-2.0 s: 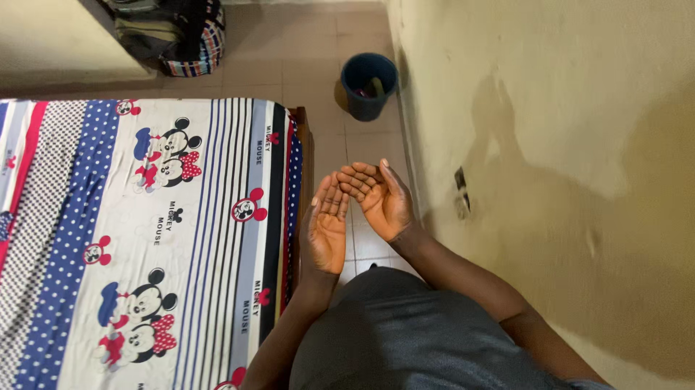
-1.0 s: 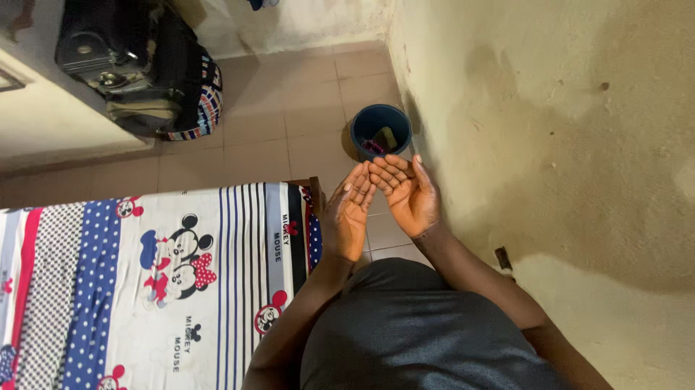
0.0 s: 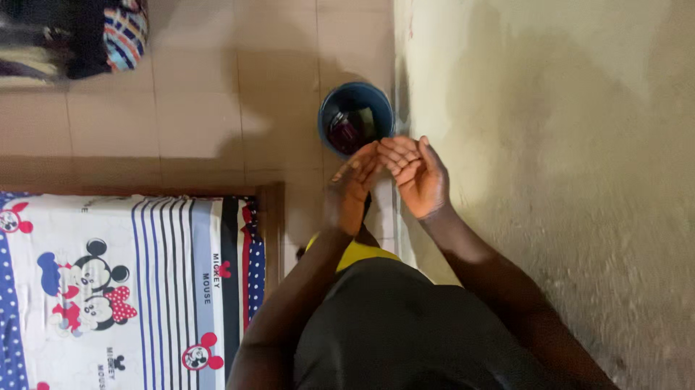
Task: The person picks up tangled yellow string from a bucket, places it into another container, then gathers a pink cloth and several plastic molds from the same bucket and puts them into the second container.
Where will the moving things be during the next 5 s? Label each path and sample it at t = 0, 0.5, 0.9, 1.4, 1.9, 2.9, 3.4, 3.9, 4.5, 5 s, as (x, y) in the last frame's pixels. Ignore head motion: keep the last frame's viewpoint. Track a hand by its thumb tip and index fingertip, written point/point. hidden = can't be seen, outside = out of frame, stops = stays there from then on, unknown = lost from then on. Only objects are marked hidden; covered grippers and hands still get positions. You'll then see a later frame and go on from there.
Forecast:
pink-rimmed clear plastic case: (345, 134) (345, 134) (345, 134) (345, 134) (347, 138) (305, 79) (263, 64) (229, 100) (212, 227) outside
left hand: (352, 171)/(369, 154) (377, 126)/(388, 122) (357, 129)/(363, 130) (352, 146)/(353, 144) (347, 147)/(347, 145) (297, 99)/(297, 87) (252, 85)/(240, 68) (228, 132)/(197, 118) (218, 276)/(189, 267) outside
right hand: (427, 140)/(398, 141) (421, 113)/(406, 114) (381, 119)/(372, 122) (359, 142)/(356, 146) (355, 150)/(357, 148) (335, 79)/(325, 63) (288, 52)/(281, 36) (246, 73)/(229, 65) (220, 201)/(201, 197) outside

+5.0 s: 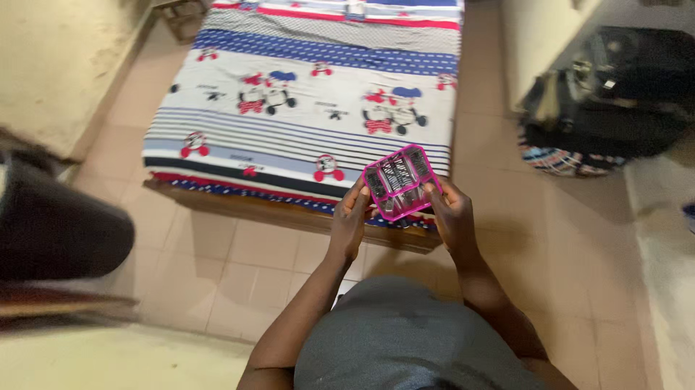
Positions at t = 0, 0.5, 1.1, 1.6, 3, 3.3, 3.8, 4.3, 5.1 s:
pink-rimmed clear plastic case: (402, 182) (267, 192) (141, 168) (79, 166) outside outside outside outside outside
left hand: (365, 189)/(368, 174) (230, 218)/(232, 202) (96, 192)/(99, 185) (24, 188)/(30, 183) outside outside outside outside outside
right hand: (428, 185)/(424, 176) (288, 170)/(278, 176) (146, 128)/(146, 146) (70, 125)/(86, 148) outside outside outside outside outside

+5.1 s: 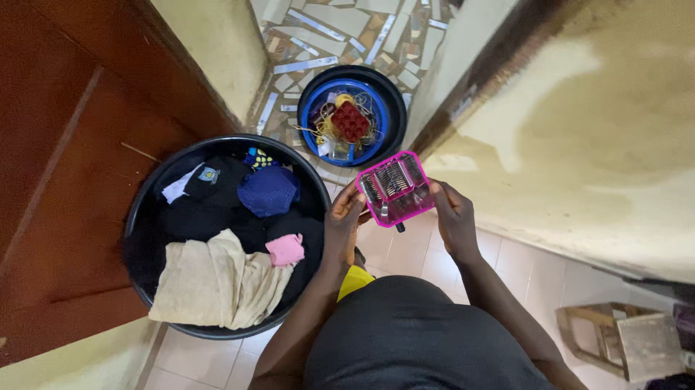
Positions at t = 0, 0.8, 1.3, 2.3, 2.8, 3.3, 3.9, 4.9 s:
pink-rimmed clear plastic case: (395, 188) (337, 94) (350, 122) (369, 102) (369, 102) (369, 102) hidden hidden
left hand: (363, 198)/(363, 180) (309, 91)/(305, 85) (333, 114)/(328, 106) (328, 109)/(327, 108) (253, 107)/(248, 103) (284, 274)/(263, 256) outside outside
right hand: (435, 185)/(421, 181) (347, 58)/(347, 67) (353, 103)/(352, 103) (328, 86)/(327, 92) (276, 69)/(260, 85) (267, 193)/(260, 222) (291, 346)/(299, 389) outside

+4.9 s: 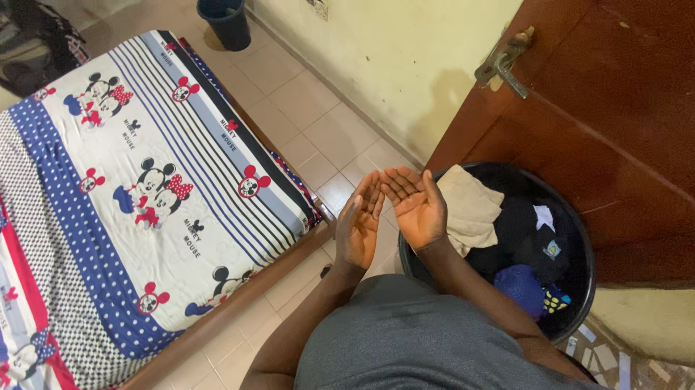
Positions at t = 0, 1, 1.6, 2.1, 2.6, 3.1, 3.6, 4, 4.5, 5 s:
left hand: (357, 197)/(370, 174) (272, 107)/(285, 91) (287, 18)/(293, 9) outside outside outside outside outside outside outside
right hand: (430, 172)/(401, 170) (337, 85)/(312, 82) outside outside outside outside outside outside outside outside

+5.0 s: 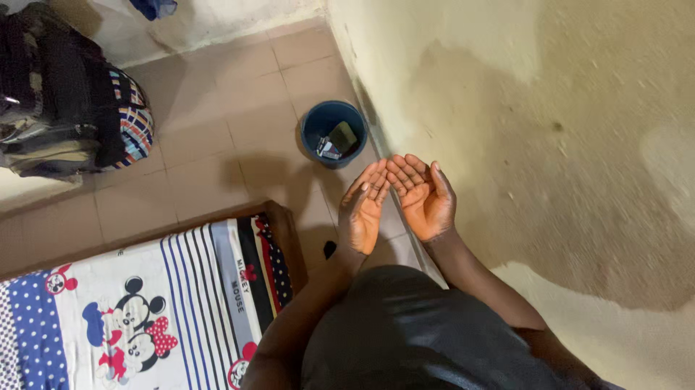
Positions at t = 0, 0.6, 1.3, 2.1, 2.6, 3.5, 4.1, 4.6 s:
olive green plastic mold: (342, 136) (342, 136) (342, 136) (342, 136) (342, 135) (340, 165) (349, 170) (349, 170)
blue plastic bucket: (333, 133) (333, 133) (333, 133) (333, 133) (333, 133) (333, 133) (340, 143) (342, 145)
left hand: (363, 184)/(374, 161) (332, 121)/(342, 109) (342, 139)/(345, 136) (343, 146)/(344, 144) (339, 151)/(339, 154) (342, 160)/(338, 165) (320, 149)/(314, 143) (309, 155)/(306, 160)
right hand: (437, 164)/(410, 159) (383, 101)/(365, 102) (367, 134)/(359, 135) (346, 137)/(347, 136) (343, 133)/(354, 127) (346, 156)/(350, 151) (362, 140)/(366, 133) (369, 134)/(371, 130)

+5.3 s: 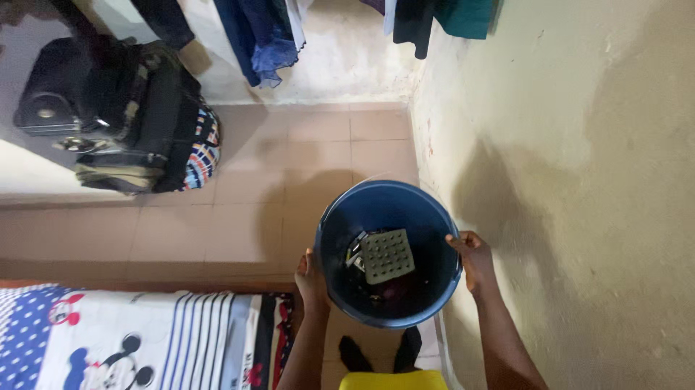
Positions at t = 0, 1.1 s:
blue plastic bucket: (389, 253) outside
left hand: (308, 250)/(322, 261) outside
right hand: (448, 240)/(451, 241) outside

